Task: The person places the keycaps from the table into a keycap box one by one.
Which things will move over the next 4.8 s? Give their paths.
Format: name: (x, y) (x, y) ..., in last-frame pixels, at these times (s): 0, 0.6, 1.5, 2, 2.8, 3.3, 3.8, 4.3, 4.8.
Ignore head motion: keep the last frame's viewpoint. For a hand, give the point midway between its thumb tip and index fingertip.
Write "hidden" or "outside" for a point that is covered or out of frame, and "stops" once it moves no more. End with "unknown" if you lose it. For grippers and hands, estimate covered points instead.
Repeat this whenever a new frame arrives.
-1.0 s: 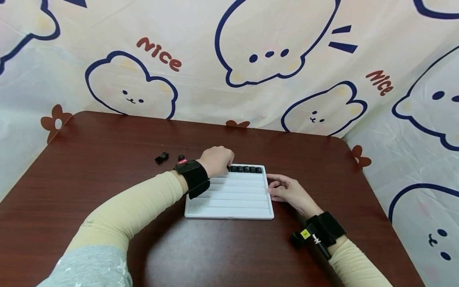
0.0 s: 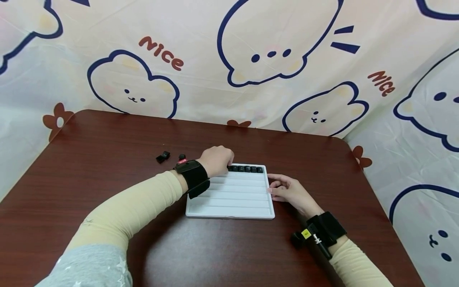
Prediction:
left hand: (234, 169) (231, 165) (181, 157) (168, 157) stops

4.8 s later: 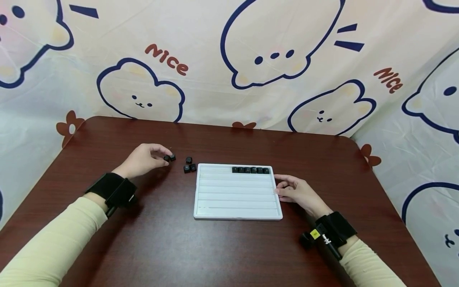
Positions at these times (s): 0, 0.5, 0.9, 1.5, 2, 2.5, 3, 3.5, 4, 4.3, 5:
black keycap: (167, 158) (169, 158) (173, 159) (183, 162) (191, 163) (200, 163) (206, 163) (212, 160) (216, 159) (221, 160) (227, 166)
left hand: (176, 160) (179, 161) (183, 160) (193, 164) (200, 164) (209, 165) (216, 165) (221, 161) (224, 161) (229, 161) (236, 166)

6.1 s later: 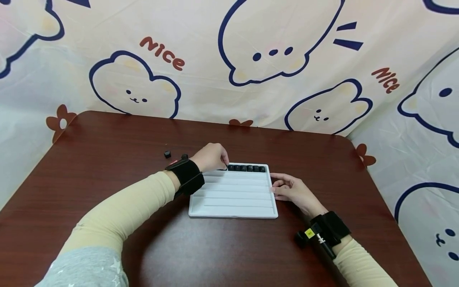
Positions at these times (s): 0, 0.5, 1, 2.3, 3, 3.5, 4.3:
left hand: (234, 168) (233, 167) (232, 166) (232, 168) (232, 168) (231, 167) (207, 168)

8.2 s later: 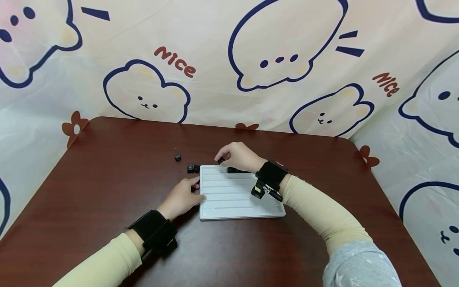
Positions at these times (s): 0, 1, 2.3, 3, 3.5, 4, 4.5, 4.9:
black keycap: (220, 160) (224, 168) (225, 169) (224, 169) (224, 168) (224, 169) (224, 169) hidden
right hand: (226, 163) (230, 171) (231, 171) (230, 171) (231, 170) (228, 167) (210, 160) (199, 166)

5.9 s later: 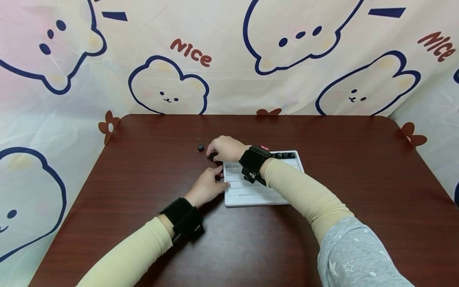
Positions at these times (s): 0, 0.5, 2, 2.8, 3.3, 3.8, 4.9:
black keycap: (213, 156) (216, 152) (235, 154) (240, 157) stops
right hand: (218, 158) (222, 154) (240, 157) (246, 160) stops

